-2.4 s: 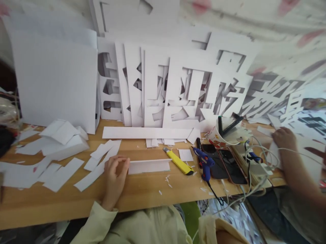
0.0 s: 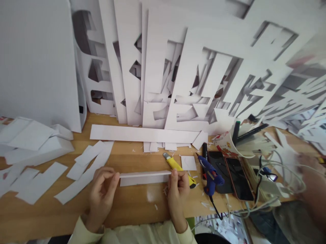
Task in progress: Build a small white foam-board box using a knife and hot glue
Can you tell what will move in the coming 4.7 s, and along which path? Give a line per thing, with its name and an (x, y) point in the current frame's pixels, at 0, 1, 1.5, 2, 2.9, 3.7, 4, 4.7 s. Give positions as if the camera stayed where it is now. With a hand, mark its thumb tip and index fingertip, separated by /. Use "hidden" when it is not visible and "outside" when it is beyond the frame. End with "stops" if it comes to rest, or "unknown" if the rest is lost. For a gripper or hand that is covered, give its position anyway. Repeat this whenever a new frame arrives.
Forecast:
L-shaped white foam-board assembly: (145, 178) (147, 180) (147, 180) (151, 179) (132, 158) stops
long white foam-board strip: (145, 134) (145, 134) (145, 134) (145, 134) (147, 134) (156, 135) (155, 147) (137, 174)
yellow utility knife: (177, 169) (177, 169) (177, 169) (177, 169) (174, 167) (190, 177) (194, 187) (188, 194)
left hand: (116, 174)/(114, 181) (122, 183)/(104, 173) (121, 175)/(104, 153) (135, 171)/(138, 166) (124, 142)/(124, 139) (119, 135)/(112, 137) (102, 158)/(100, 153) (98, 185)/(100, 179)
right hand: (175, 171)/(172, 181) (189, 180)/(178, 186) (185, 178)/(173, 187) unknown

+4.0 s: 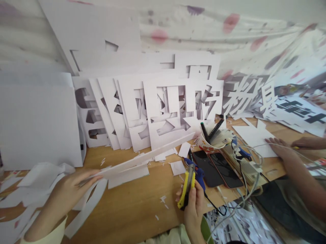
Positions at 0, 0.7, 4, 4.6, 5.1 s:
long white foam-board strip: (143, 159) (134, 189) (87, 194) (88, 198) (101, 197)
yellow utility knife: (186, 186) (182, 195) (162, 173) (171, 172) (177, 173)
left hand: (101, 175)/(99, 175) (100, 205)/(102, 202) (93, 196)/(100, 200) (109, 190)/(120, 188) (114, 192)/(126, 191)
right hand: (190, 187)/(189, 179) (176, 202)/(185, 182) (148, 168)/(151, 175) (158, 165)/(161, 171) (166, 166)/(167, 171)

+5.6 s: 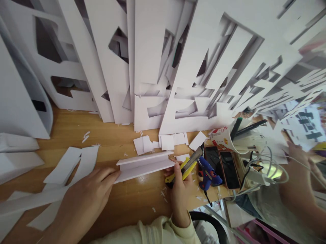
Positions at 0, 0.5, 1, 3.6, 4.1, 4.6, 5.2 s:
long white foam-board strip: (84, 186) (77, 186) (61, 193) (35, 196) (30, 204) (96, 206) (95, 203)
yellow utility knife: (183, 168) (183, 168) (184, 167) (124, 207) (162, 232) outside (171, 220)
left hand: (105, 180)/(119, 173) (103, 179)/(115, 173) (106, 177)/(113, 175) (106, 173)/(109, 175) (109, 177)/(111, 177) (144, 195)/(145, 177) (146, 193)/(146, 179)
right hand: (177, 162)/(174, 163) (176, 162)/(174, 165) (176, 163)/(175, 164) (121, 225)/(124, 199) (172, 239)/(165, 212) outside/(190, 235) (157, 191)/(159, 189)

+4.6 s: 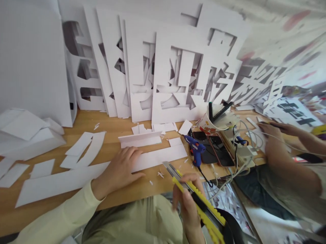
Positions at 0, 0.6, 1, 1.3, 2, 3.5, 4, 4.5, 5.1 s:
long white foam-board strip: (102, 172) (101, 171) (102, 173) (102, 171) (100, 173) (100, 173) (98, 172) (95, 169) (66, 171)
yellow utility knife: (199, 202) (164, 180) (164, 178) (161, 180) (162, 183) (166, 202) (175, 202) (184, 202) (151, 167)
left hand: (142, 170)/(142, 154) (143, 166)/(143, 155) (143, 166)/(144, 155) (144, 164)/(142, 156) (144, 165)/(141, 157) (143, 167)/(142, 157) (142, 166)/(142, 156) (141, 163)/(137, 155) (125, 165)/(126, 144)
right hand: (185, 187)/(179, 183) (152, 160)/(154, 160) (151, 161)/(153, 162) (151, 163)/(151, 163) (152, 165)/(152, 166) (156, 179)/(153, 186) unknown

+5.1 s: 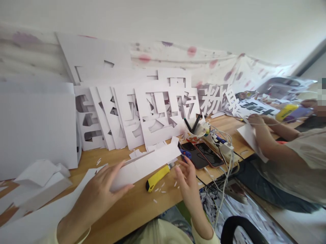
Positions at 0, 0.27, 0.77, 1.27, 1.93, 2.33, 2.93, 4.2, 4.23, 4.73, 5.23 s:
long white foam-board strip: (84, 192) (79, 204) (103, 217) (76, 199) (60, 163) (149, 137) (150, 143) stops
short white foam-board panel: hidden hidden hidden hidden (174, 179) (185, 182) (147, 173) (144, 175) (144, 175) (139, 176) (139, 166)
left hand: (127, 180)/(125, 162) (123, 192)/(126, 170) unknown
right hand: (177, 167)/(180, 158) (183, 156)/(179, 158) (135, 186)/(134, 195) (165, 166)/(167, 167) (185, 179)/(183, 185) (197, 182)/(193, 185) (165, 167)/(162, 165) (162, 165)/(157, 157) (162, 166)/(157, 158) (161, 165)/(158, 158) (159, 162)/(156, 157)

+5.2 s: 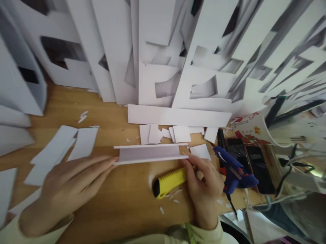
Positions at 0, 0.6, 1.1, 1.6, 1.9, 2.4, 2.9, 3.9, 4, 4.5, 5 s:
left hand: (105, 164)/(113, 163) (109, 168)/(114, 163) (111, 166)/(115, 162) (111, 165)/(114, 162) (111, 164)/(113, 162) (111, 164)/(114, 162) (110, 163)/(114, 161) (110, 166)/(113, 163) (111, 167)/(116, 159) (108, 171)/(117, 163) (105, 174)/(109, 162)
right hand: (186, 160)/(186, 155) (185, 163)/(182, 157) (185, 162)/(182, 157) (186, 164)/(182, 158) (185, 164)/(182, 158) (186, 164)/(183, 158) (185, 165)/(182, 160) (186, 164)/(182, 157) (186, 164)/(182, 157) (207, 189)/(209, 181) (237, 179)/(229, 174)

